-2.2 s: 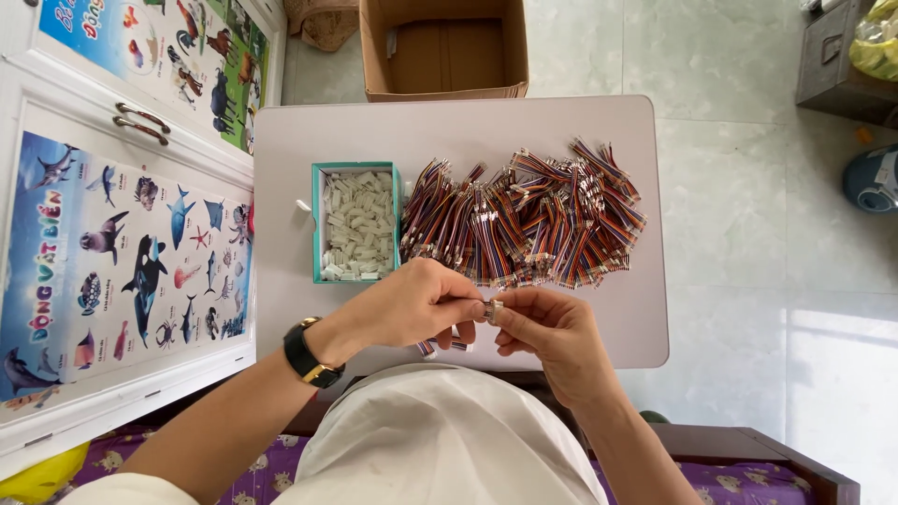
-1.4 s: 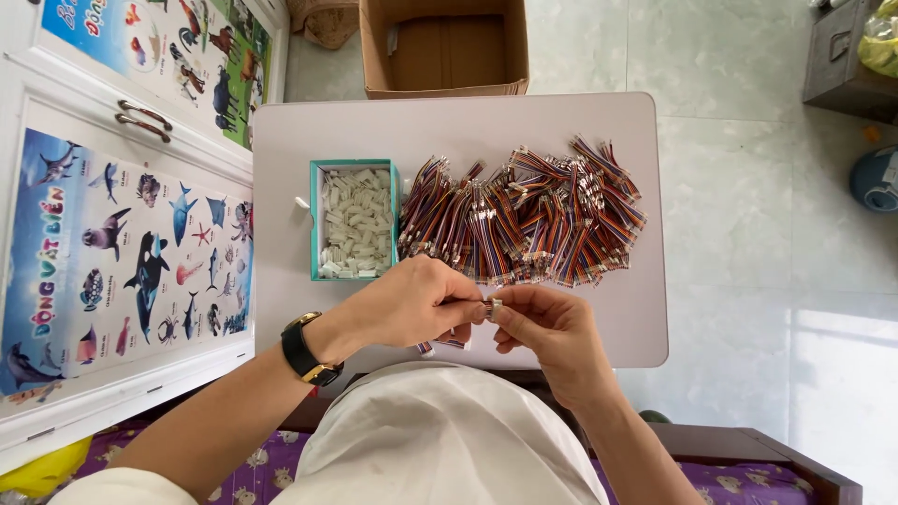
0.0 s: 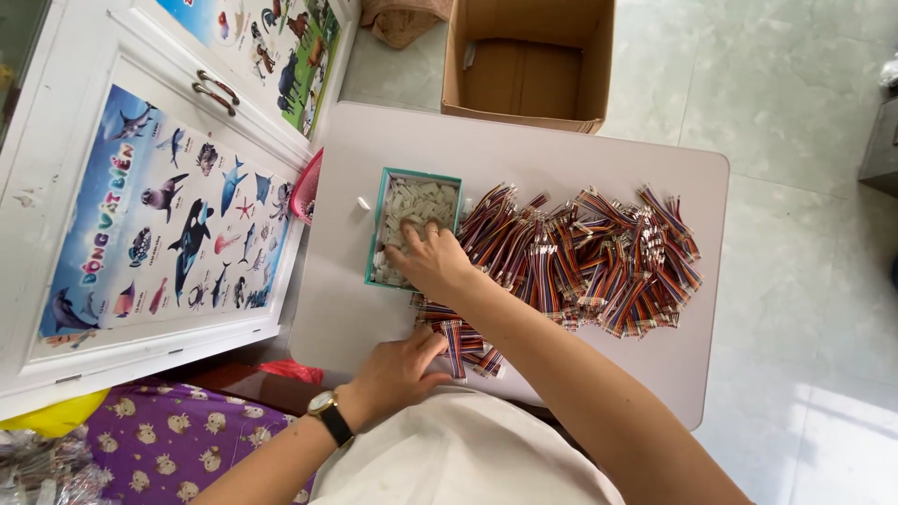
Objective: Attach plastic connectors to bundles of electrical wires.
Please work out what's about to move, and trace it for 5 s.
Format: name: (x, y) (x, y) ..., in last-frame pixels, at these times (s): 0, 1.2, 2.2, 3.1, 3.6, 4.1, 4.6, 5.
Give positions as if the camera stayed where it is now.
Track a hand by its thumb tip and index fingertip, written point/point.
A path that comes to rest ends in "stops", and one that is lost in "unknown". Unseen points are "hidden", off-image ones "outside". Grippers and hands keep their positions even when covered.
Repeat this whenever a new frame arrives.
multicolored wire bundle: hidden hidden hidden (573, 273) (555, 305) (545, 332) (529, 330) (518, 326)
white plastic connector: hidden hidden hidden hidden hidden hidden (572, 291) (549, 306)
handful of white plastic connectors: hidden (487, 271) hidden hidden hidden hidden (596, 339) (588, 351)
left hand: (447, 376)/(438, 348) (471, 270)/(474, 264) (544, 314)/(567, 290) (584, 311)/(597, 313) (578, 296)/(594, 292) (576, 328)/(585, 332) (566, 305)/(574, 312) (545, 319)/(558, 322)
right hand: (421, 267)/(395, 244) (491, 242)/(478, 250) (558, 291)/(541, 323) (579, 318)/(566, 330) (607, 311)/(589, 314) (593, 301)/(578, 293) (594, 292)/(576, 267) (584, 303)/(556, 288)

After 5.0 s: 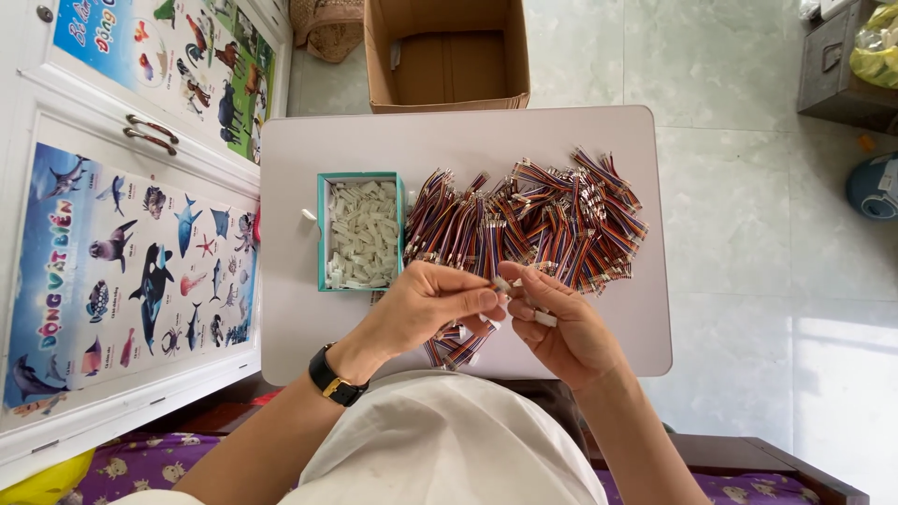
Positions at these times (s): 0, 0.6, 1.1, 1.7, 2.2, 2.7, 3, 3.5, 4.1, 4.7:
multicolored wire bundle: (466, 307) (458, 328) (448, 329) (445, 330) (447, 331) (447, 333) (450, 333) (448, 333) (448, 333) (464, 315)
white plastic connector: (501, 283) (504, 316) (507, 315) (504, 320) (503, 321) (503, 321) (506, 321) (504, 324) (503, 324) hidden
left hand: (490, 295)/(504, 295) (488, 331)/(494, 337) (488, 330)/(491, 334) (484, 333)/(492, 335) (488, 335)/(496, 334) (487, 335)/(493, 337) (491, 338)/(496, 338) (488, 337)/(495, 337) (486, 334)/(497, 336) (500, 306)/(509, 308)
right hand: (531, 273)/(505, 265) (519, 325)/(505, 301) (523, 321)/(506, 297) (516, 328)/(508, 304) (515, 329)/(508, 306) (513, 325)/(504, 303) (515, 326)/(502, 305) (512, 331)/(506, 307) (520, 323)/(511, 301) (522, 292)/(513, 302)

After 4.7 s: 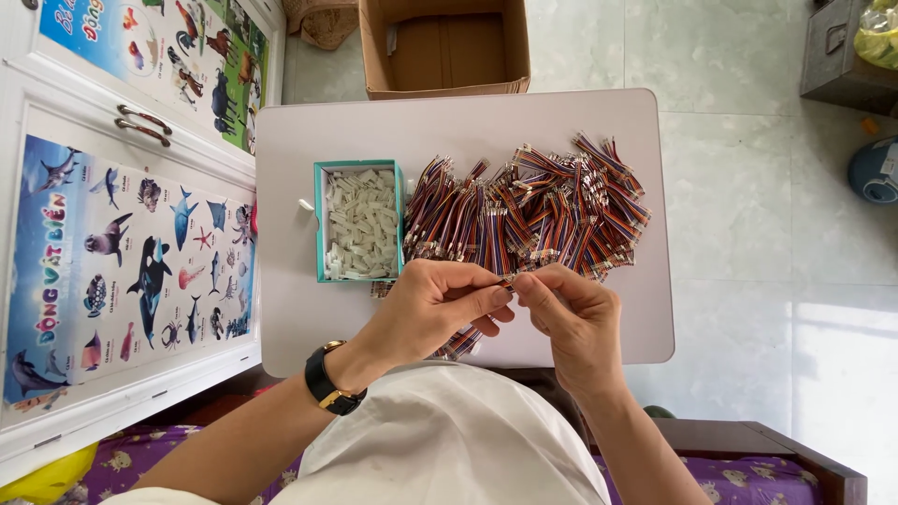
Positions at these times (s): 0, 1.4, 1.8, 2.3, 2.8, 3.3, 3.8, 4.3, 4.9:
multicolored wire bundle: (466, 306) (452, 323) (454, 324) (453, 322) (456, 323) (460, 322) (463, 309) (465, 307) (455, 315)
white plastic connector: hidden (513, 306) (516, 307) (515, 306) (514, 308) (512, 307) (506, 297) (509, 293) (493, 308)
left hand: (502, 297)/(511, 298) (495, 319)/(500, 324) (496, 319)/(501, 327) (494, 321)/(500, 326) (495, 322)/(504, 325) (497, 321)/(505, 327) (496, 314)/(492, 335) (490, 297)/(479, 323) (478, 314)/(472, 333)
right hand: (525, 282)/(516, 293) (527, 311)/(515, 286) (530, 313)/(516, 285) (530, 312)/(517, 284) (528, 312)/(514, 286) (523, 314)/(516, 290) (510, 307)/(509, 290) (506, 305)/(506, 288) (495, 317)/(496, 303)

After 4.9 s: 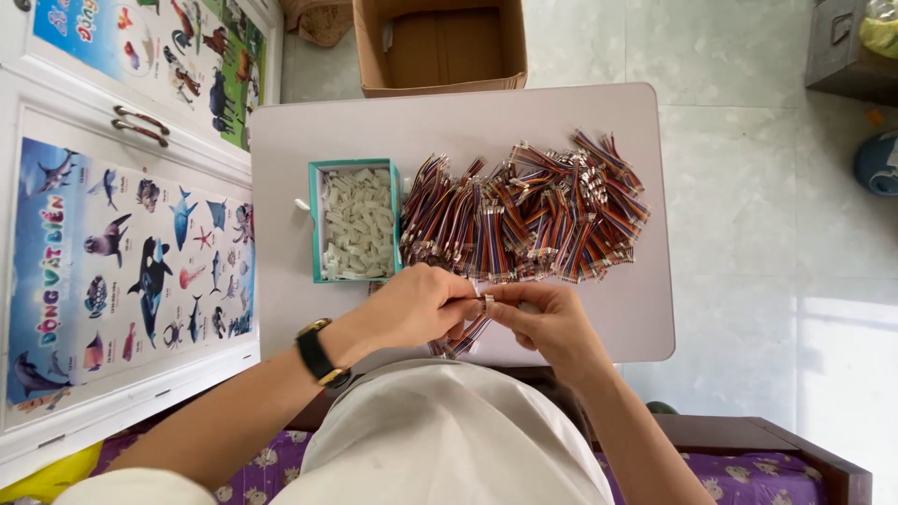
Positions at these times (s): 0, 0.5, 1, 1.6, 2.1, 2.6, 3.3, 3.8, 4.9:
multicolored wire bundle: hidden (493, 244) (508, 236) (478, 305) (473, 304) (458, 305) (453, 320) (451, 322) (453, 309)
white plastic connector: hidden hidden hidden hidden hidden (524, 273) (515, 286) (515, 307) (505, 292)
left hand: (472, 309)/(466, 328) (459, 292)/(462, 285) (504, 269)/(511, 261) (508, 293)/(518, 295) (502, 276)/(514, 281) (491, 292)/(497, 296) (490, 322)/(488, 328) (493, 329)/(488, 331) (489, 314)/(493, 316)
right hand: (490, 312)/(491, 298) (507, 268)/(510, 276) (510, 287)/(490, 288) (505, 258)/(496, 255) (519, 254)/(507, 253) (528, 281)/(513, 257) (532, 292)/(510, 255) (530, 311)/(510, 289) (507, 305)/(508, 286)

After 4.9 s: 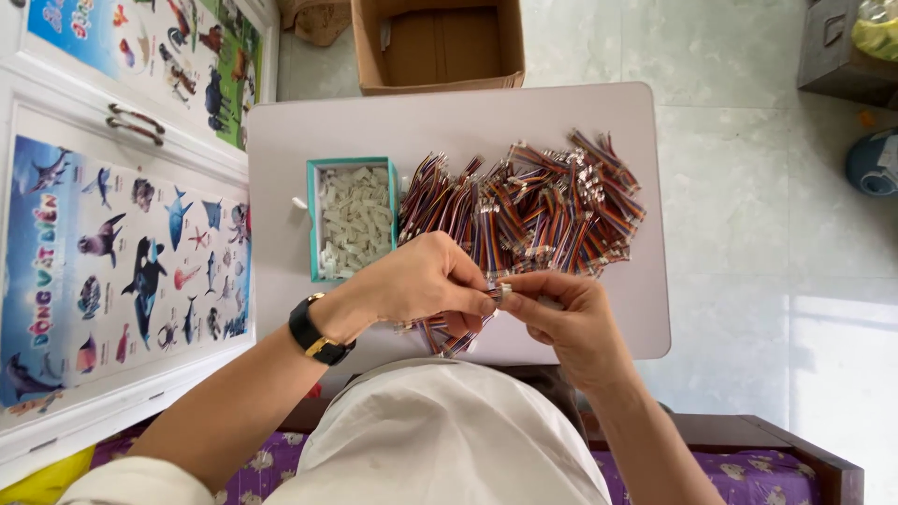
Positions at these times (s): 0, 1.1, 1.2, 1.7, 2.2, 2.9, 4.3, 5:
multicolored wire bundle: (452, 307) (448, 303) (446, 304) (452, 299) (452, 294) (476, 287) hidden hidden
multicolored wire bundle: hidden hidden hidden hidden hidden hidden (485, 247) (478, 289)
left hand: (488, 312)/(492, 315) (486, 297)/(481, 324) (478, 295)/(474, 318) (475, 301)/(471, 324) (474, 291)/(469, 317) (481, 292)/(471, 298) (490, 232)/(506, 231) (499, 263)/(513, 272)
right hand: (505, 303)/(507, 284) (504, 295)/(498, 277) (498, 296)/(494, 281) (500, 297)/(498, 282) (495, 292)/(491, 277) (499, 288)/(492, 278) (486, 290)/(474, 292) (525, 242)/(505, 238)

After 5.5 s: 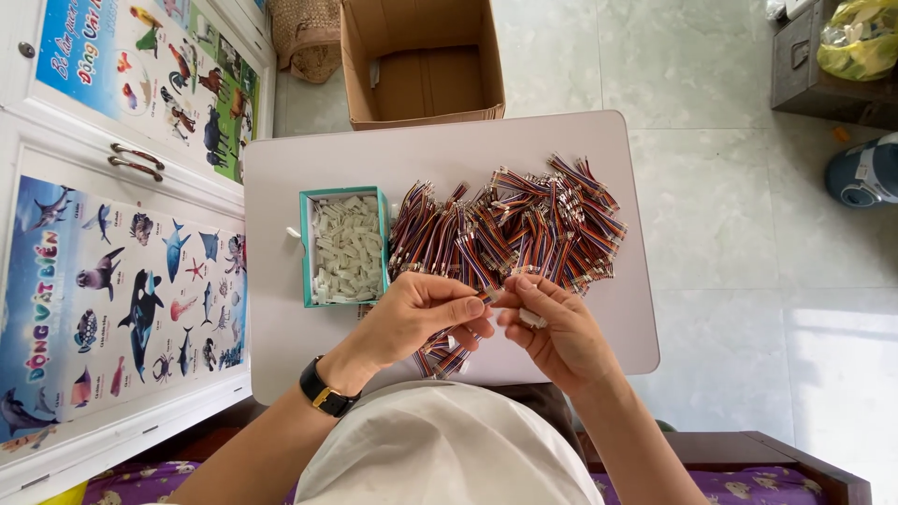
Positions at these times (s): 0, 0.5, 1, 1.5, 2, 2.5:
multicolored wire bundle: (452, 320) (446, 332) (455, 350) (439, 337) stops
white plastic connector: hidden (492, 307) (496, 328) (495, 322) stops
handful of white plastic connectors: (532, 318) (534, 326) (536, 334) (538, 342) hidden hidden
left hand: (479, 304)/(490, 313) (481, 320)/(489, 329) (482, 356)/(489, 362) (475, 336)/(476, 345) stops
right hand: (530, 280)/(510, 280) (510, 309)/(493, 282) (495, 327)/(473, 303) (514, 321)/(499, 310) stops

